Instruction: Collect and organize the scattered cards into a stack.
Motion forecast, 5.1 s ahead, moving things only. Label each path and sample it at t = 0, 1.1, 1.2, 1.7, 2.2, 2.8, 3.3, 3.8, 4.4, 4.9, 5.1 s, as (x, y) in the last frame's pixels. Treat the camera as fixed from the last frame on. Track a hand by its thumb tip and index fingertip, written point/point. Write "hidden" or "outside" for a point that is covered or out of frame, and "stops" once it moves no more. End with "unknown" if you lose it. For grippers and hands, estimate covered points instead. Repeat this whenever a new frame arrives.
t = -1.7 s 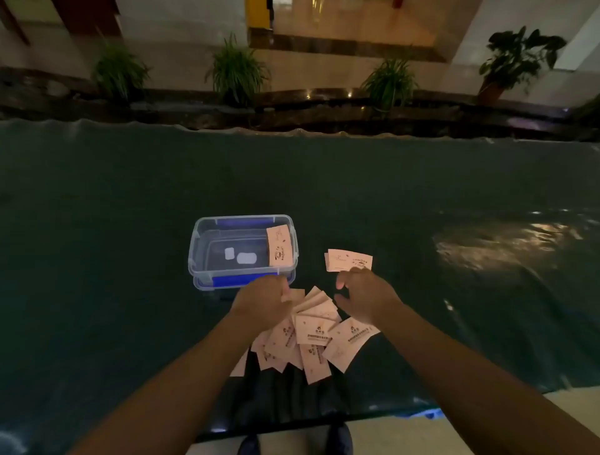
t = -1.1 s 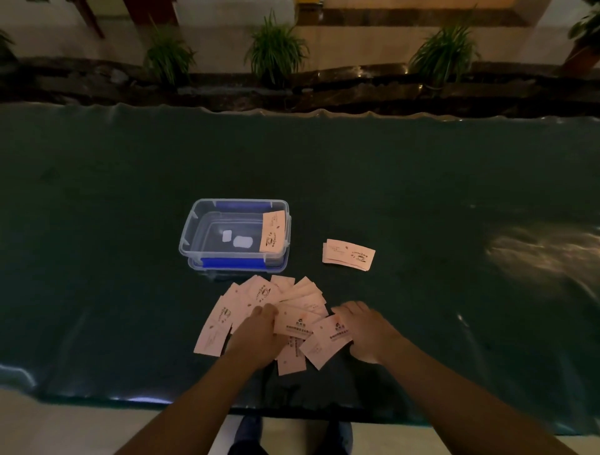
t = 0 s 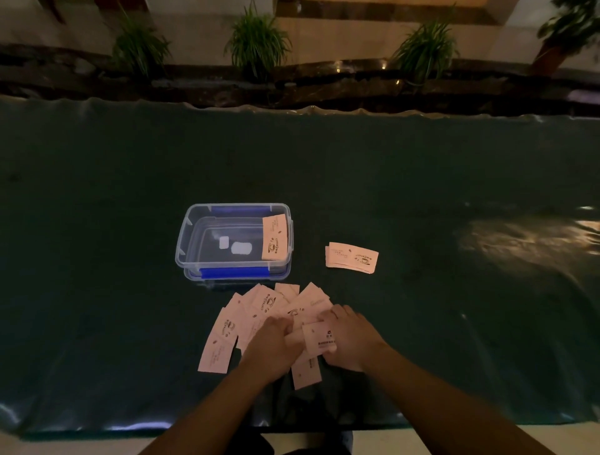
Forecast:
bunch of pink cards: (309, 333) (329, 338) (329, 337) (341, 325) (355, 327) (376, 341) (364, 341) (345, 346) (362, 359) (379, 351) (376, 346)
left hand: (299, 340)/(298, 334) (318, 330)/(319, 324) (317, 331)/(314, 315) (336, 339)/(333, 331) (327, 351)/(323, 340) (342, 375)/(341, 336) (326, 349)/(323, 325) (335, 362)/(339, 346) (305, 347)/(285, 323) (320, 348)/(319, 321) (332, 357)/(331, 318)
right hand: (323, 354)/(319, 317) (333, 334)/(338, 338) (332, 333)/(337, 337) (333, 333)/(338, 336) (352, 323)/(355, 326) (374, 337)/(372, 335) (361, 341)/(360, 331) (339, 349)/(352, 339) (365, 355)/(373, 347) (379, 347)/(379, 339) (378, 342)/(376, 332)

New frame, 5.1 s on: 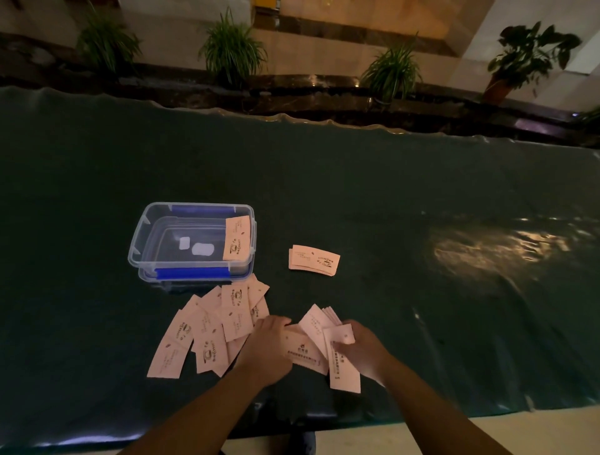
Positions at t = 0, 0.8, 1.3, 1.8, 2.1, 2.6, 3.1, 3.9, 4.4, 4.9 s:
bunch of pink cards: (333, 345) (297, 340) (306, 344) (299, 336) (293, 325) (299, 328) (289, 328) (285, 320) (291, 323) (274, 308)
left hand: (290, 358)/(291, 319) (303, 359)/(282, 358) (297, 346)/(292, 326) (262, 314)/(257, 301) (249, 320)/(222, 295) (241, 330)/(229, 294) (239, 319)/(248, 285) (259, 322)/(248, 309) (266, 335)/(273, 325) (232, 331)/(228, 292)
right hand: (335, 341)/(334, 332) (301, 340)/(307, 317) (302, 342)/(313, 337) (301, 329)/(298, 333) (295, 319)/(293, 320) (300, 321)/(298, 323) (289, 323)/(287, 320) (291, 316)/(289, 314) (292, 320)/(291, 312) (273, 306)/(275, 293)

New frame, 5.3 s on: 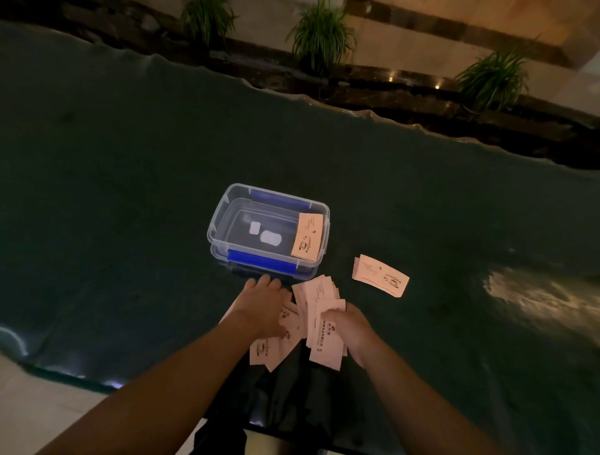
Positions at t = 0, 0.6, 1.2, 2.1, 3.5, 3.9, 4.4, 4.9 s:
bunch of pink cards: (323, 319) (322, 327) (331, 334) (278, 333) (312, 338) (302, 330) stops
left hand: (286, 328)/(285, 292) (307, 317)/(303, 322) (316, 329)/(322, 325) (265, 335)/(272, 316) (290, 342)/(278, 317) (287, 339)/(286, 323) (248, 336)/(226, 301) (250, 328)/(247, 294)
right hand: (323, 316)/(326, 308) (325, 322)/(328, 314) (330, 334)/(334, 320) (278, 331)/(285, 312) (316, 335)/(321, 330) (300, 324)/(307, 319) (298, 323)/(307, 322) (302, 330)/(307, 326)

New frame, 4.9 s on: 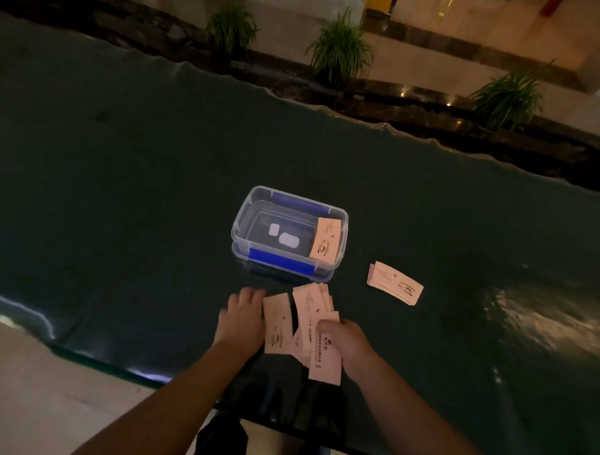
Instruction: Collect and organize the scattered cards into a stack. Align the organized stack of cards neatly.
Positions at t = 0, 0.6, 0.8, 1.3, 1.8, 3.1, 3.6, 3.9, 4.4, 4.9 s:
bunch of pink cards: (317, 332) (317, 326) (321, 326) (347, 329) (396, 324) (407, 282) (404, 282) (398, 279) (397, 288) (406, 300)
left hand: (267, 325)/(265, 292) (278, 319)/(280, 318) (300, 316)/(302, 318) (344, 295)/(347, 308) (399, 309)/(396, 312) (397, 265)/(369, 275) (397, 266)/(368, 265) (396, 264)/(371, 266) (394, 277)/(372, 261) (416, 285)/(387, 249)
right hand: (317, 331)/(321, 327) (318, 324)/(320, 318) (327, 326)/(323, 315) (349, 335)/(352, 312) (405, 325)/(403, 302) (420, 287)/(430, 284) (418, 282)/(432, 281) (413, 280)/(425, 279) (407, 301)/(408, 286) (411, 325)/(396, 299)

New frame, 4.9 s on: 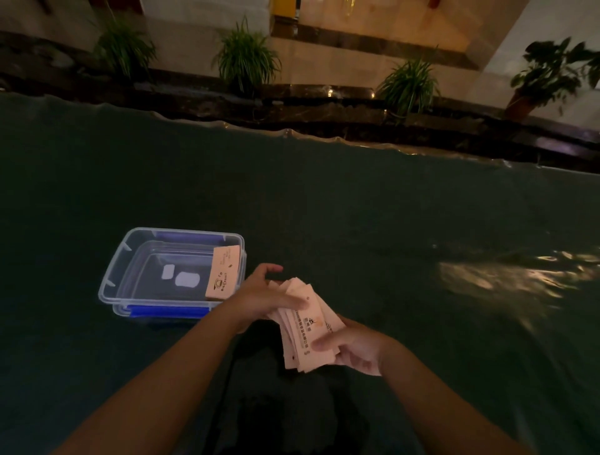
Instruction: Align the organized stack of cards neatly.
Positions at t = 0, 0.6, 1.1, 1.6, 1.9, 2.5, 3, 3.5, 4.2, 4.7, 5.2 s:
bunch of pink cards: (306, 324) (294, 326) (305, 318) (292, 327) (292, 325) (294, 324) (286, 320) (312, 319) (312, 332) stops
left hand: (305, 308)/(284, 269) (305, 341)/(302, 309) (315, 354)/(306, 300) (308, 357)/(297, 306) (302, 372)/(282, 286) (304, 358)/(293, 297) (297, 356)/(290, 313) (300, 354)/(293, 301) (303, 361)/(288, 300) (302, 355)/(289, 305) (304, 352)/(290, 303)
right hand: (311, 351)/(301, 322) (298, 362)/(298, 323) (296, 354)/(305, 305) (288, 358)/(298, 304) (282, 365)/(302, 299) (280, 354)/(295, 304) (292, 358)/(310, 308) (326, 357)/(330, 313) (324, 367)/(338, 302) (325, 359)/(344, 302) (318, 352)/(338, 308)

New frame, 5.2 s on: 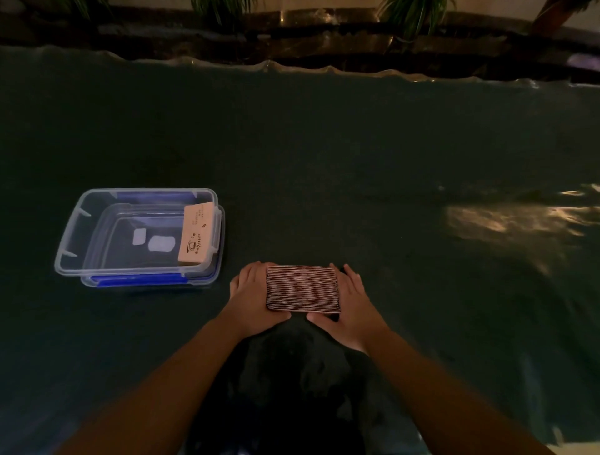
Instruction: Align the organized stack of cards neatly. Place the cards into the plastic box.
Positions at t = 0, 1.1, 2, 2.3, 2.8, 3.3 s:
bunch of pink cards: (303, 289) (303, 280) (293, 271) (238, 240) (137, 209) (141, 226)
left hand: (293, 313)/(276, 262) (290, 309)/(278, 254) (277, 302)/(274, 251) (231, 257)/(234, 225) (125, 208)/(136, 195) (134, 214)/(140, 213)
right hand: (307, 312)/(330, 265) (311, 308)/(330, 258) (291, 310)/(309, 267) (232, 280)/(262, 247) (133, 218)/(146, 200) (135, 222)/(154, 228)

